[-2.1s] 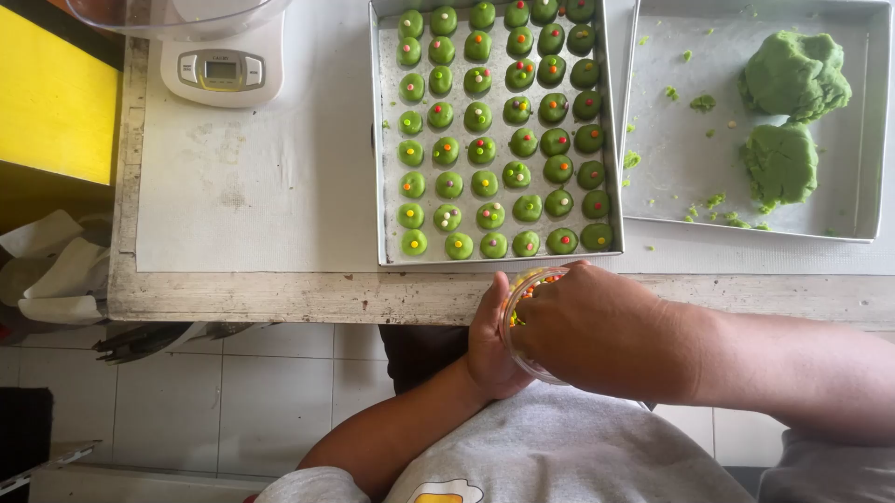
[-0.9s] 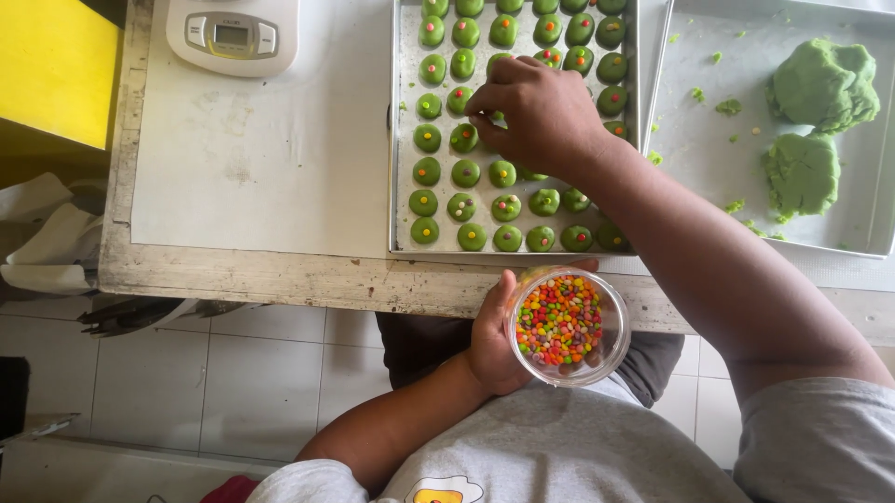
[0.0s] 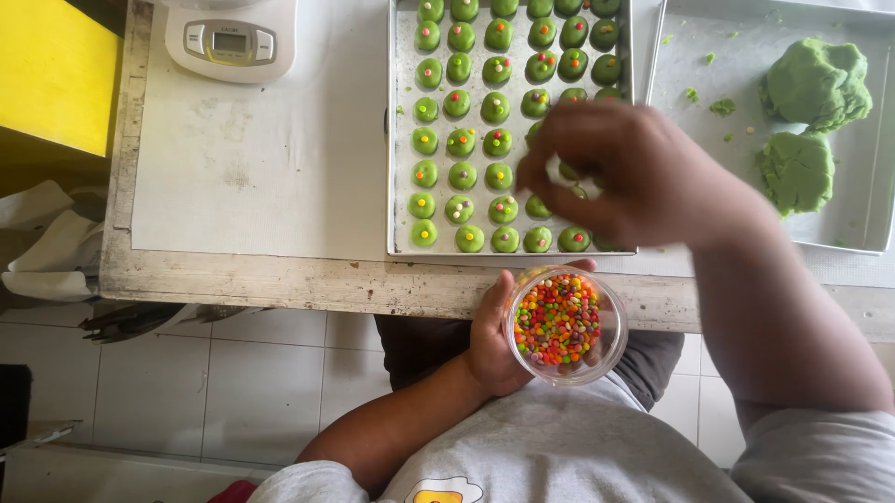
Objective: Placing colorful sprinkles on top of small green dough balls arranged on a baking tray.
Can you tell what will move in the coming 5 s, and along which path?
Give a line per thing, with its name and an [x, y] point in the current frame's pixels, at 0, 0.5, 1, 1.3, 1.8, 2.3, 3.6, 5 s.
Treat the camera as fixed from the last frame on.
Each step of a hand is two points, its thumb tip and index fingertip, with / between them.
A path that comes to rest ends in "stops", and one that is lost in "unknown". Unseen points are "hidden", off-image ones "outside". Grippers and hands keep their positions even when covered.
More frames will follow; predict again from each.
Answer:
clear plastic jar of colorful sprinkles: [565, 323] [558, 324] [569, 326] [564, 325] [581, 335] [585, 336] [594, 322] [579, 325]
left hand: [506, 273]/[595, 266] [517, 270]/[593, 276] [509, 269]/[598, 283] [502, 270]/[591, 265] [526, 278]/[613, 276] [528, 278]/[612, 274] [543, 265]/[627, 267] [526, 267]/[615, 273]
right hand: [532, 182]/[519, 193] [575, 323]/[578, 343] [576, 265]/[589, 284] [552, 188]/[554, 193] [599, 122]/[604, 120] [585, 134]/[576, 124] [602, 116]/[601, 106] [634, 88]/[630, 74]

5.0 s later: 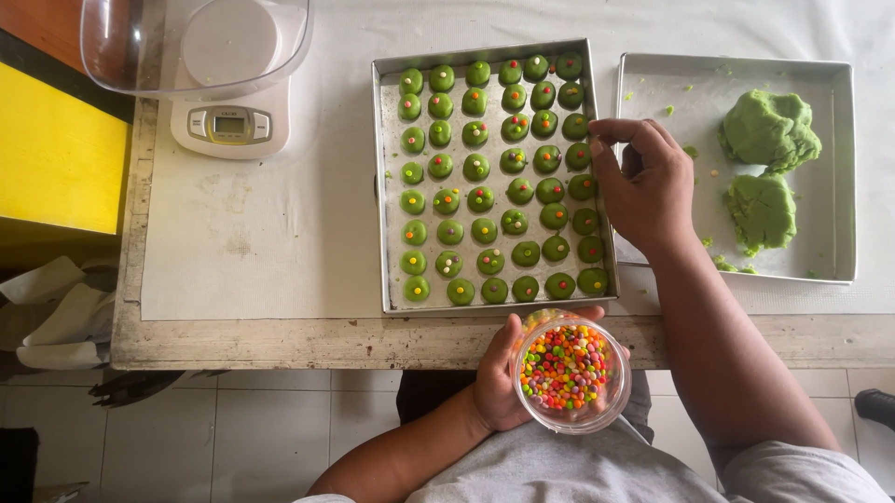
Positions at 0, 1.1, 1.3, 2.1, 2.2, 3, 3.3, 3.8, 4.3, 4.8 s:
left hand: [514, 318]/[600, 316] [510, 320]/[596, 316] [511, 321]/[595, 318] [514, 326]/[596, 320] [515, 326]/[595, 319] [514, 313]/[585, 325] [512, 310]/[589, 311] [508, 314]/[583, 332] [507, 320]/[592, 317] [511, 325]/[598, 323]
right hand: [600, 146]/[595, 134] [459, 122]/[460, 119] [452, 116]/[453, 115] [463, 127]/[456, 125] [456, 133]/[451, 128] [570, 380]/[573, 387] [564, 374]/[568, 377] [536, 371]/[545, 360] [451, 141]/[455, 136] [436, 140]/[441, 136]

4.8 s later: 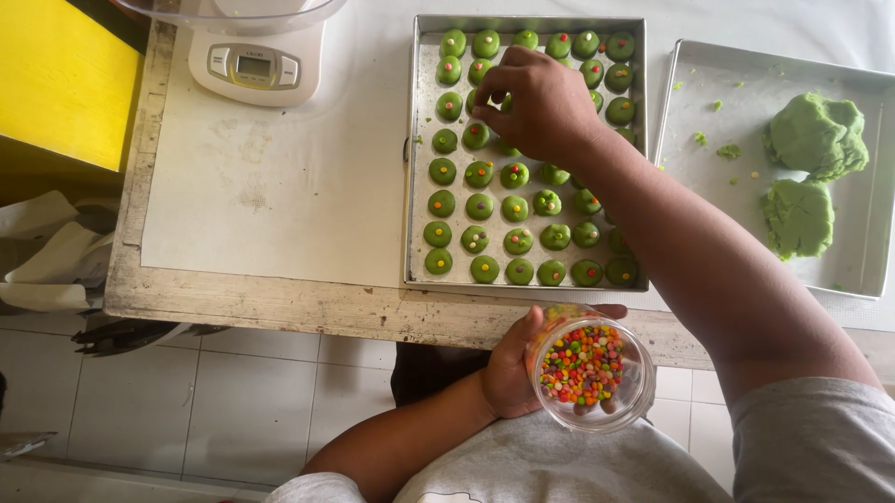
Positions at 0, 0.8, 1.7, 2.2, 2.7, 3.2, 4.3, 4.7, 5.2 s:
clear plastic jar of colorful sprinkles: [590, 369] [575, 349] [622, 393] [636, 398] [630, 363] [673, 321] [577, 340] stops
left hand: [536, 309]/[624, 315] [525, 289]/[610, 305] [584, 372]/[585, 312] [577, 366]/[582, 328] [567, 378]/[568, 360] [580, 411]/[574, 365] [515, 280]/[610, 305] [513, 274]/[603, 301] [515, 274]/[608, 306]
right hand: [475, 110]/[481, 106] [621, 382]/[601, 378] [654, 467]/[640, 445] [661, 470]/[655, 457] [648, 431]/[645, 417] [692, 398]/[687, 381] [586, 362]/[580, 340] [581, 355]/[575, 340] [583, 354]/[590, 350]

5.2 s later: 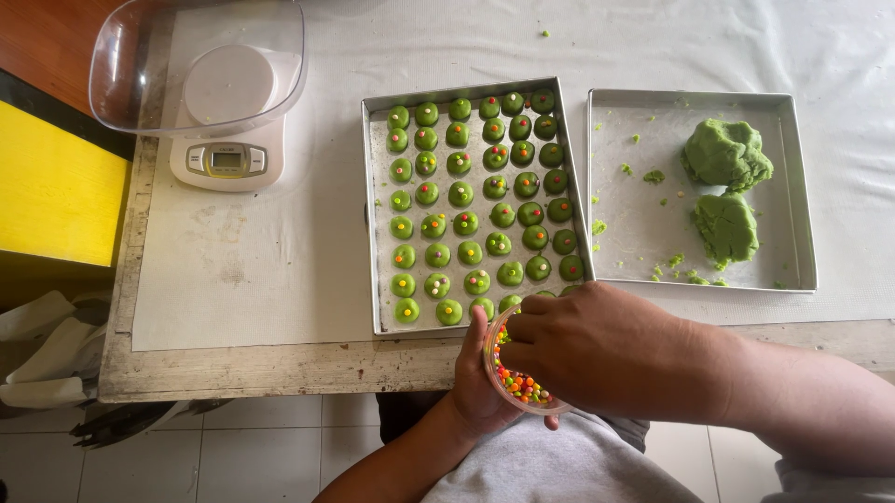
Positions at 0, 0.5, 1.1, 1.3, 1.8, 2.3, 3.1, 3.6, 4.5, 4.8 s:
clear plastic jar of colorful sprinkles: [537, 358] [545, 366] [545, 369] [546, 369] [549, 373] [552, 376] [554, 376] [551, 375] stops
left hand: [477, 307]/[565, 326] [483, 313]/[577, 307] [481, 317]/[575, 311] [483, 316]/[576, 312] [485, 317]/[578, 319] [488, 318]/[582, 318] [494, 320]/[584, 318] [490, 320]/[581, 319] [490, 322]/[581, 318] [488, 313]/[578, 313]
right hand: [541, 373]/[547, 369] [590, 193]/[593, 186] [572, 111]/[576, 113] [554, 111]/[554, 110] [508, 109]/[504, 104] [503, 112]/[501, 107] [511, 102]/[519, 100] [508, 125]/[498, 123] [509, 121]/[502, 96] [504, 127]/[510, 123]

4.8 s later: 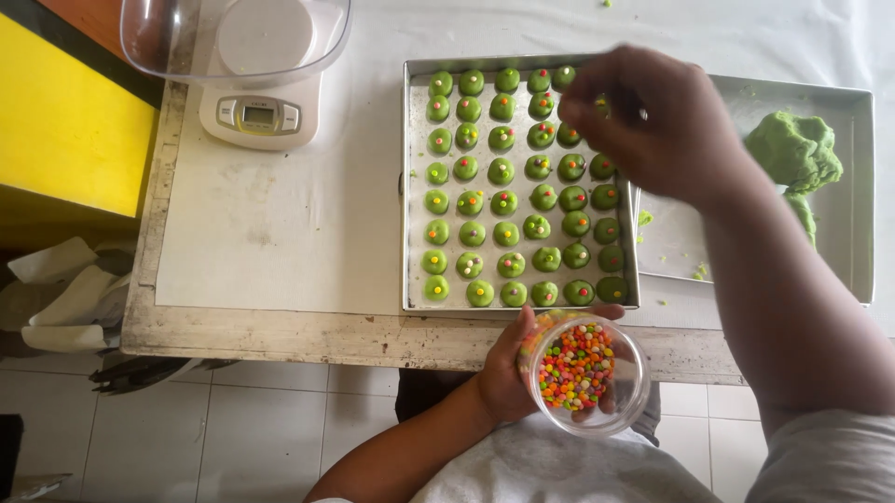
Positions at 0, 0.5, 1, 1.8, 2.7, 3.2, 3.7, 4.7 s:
clear plastic jar of colorful sprinkles: [583, 372] [565, 360] [564, 356] [577, 360] [578, 370] [581, 373] [581, 373] [567, 358]
left hand: [527, 306]/[621, 314] [518, 295]/[590, 324] [515, 295]/[583, 323] [519, 300]/[615, 307] [517, 307]/[615, 315] [517, 309]/[615, 314] [519, 311]/[615, 315] [515, 295]/[589, 314]
right hand: [571, 109]/[578, 105] [579, 366]/[544, 348] [567, 380]/[548, 357] [596, 248]/[579, 251] [544, 122]/[538, 118] [491, 110]/[484, 106] [482, 109]/[477, 107] [576, 357]/[558, 361]

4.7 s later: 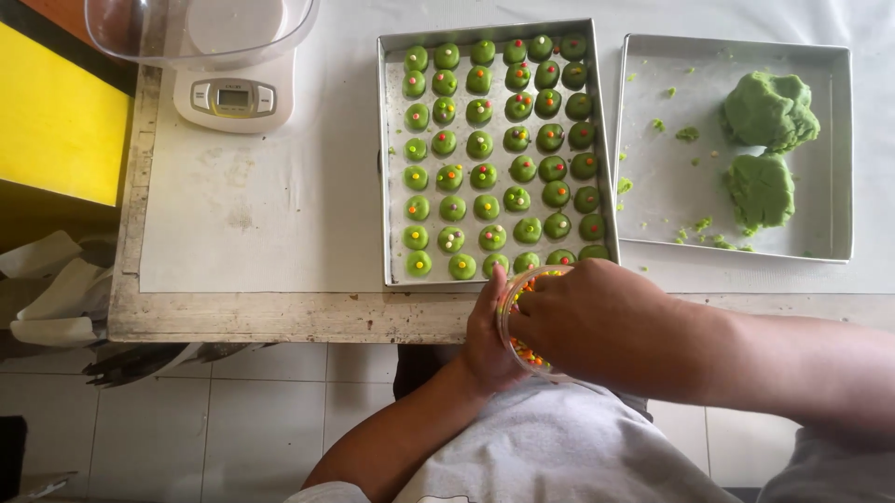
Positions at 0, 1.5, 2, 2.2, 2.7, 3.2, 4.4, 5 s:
left hand: [498, 263]/[572, 278] [496, 273]/[592, 274] [499, 274]/[594, 273] [501, 274]/[594, 273] [499, 267]/[592, 293] [488, 269]/[556, 293] [495, 275]/[590, 278] [494, 277]/[588, 277]
right hand: [559, 320]/[542, 325] [458, 66]/[458, 67] [454, 71]/[456, 73] [454, 74]/[454, 78] [568, 311]/[544, 326] [556, 329]/[561, 340] [442, 68]/[429, 68] [433, 73]/[408, 59]

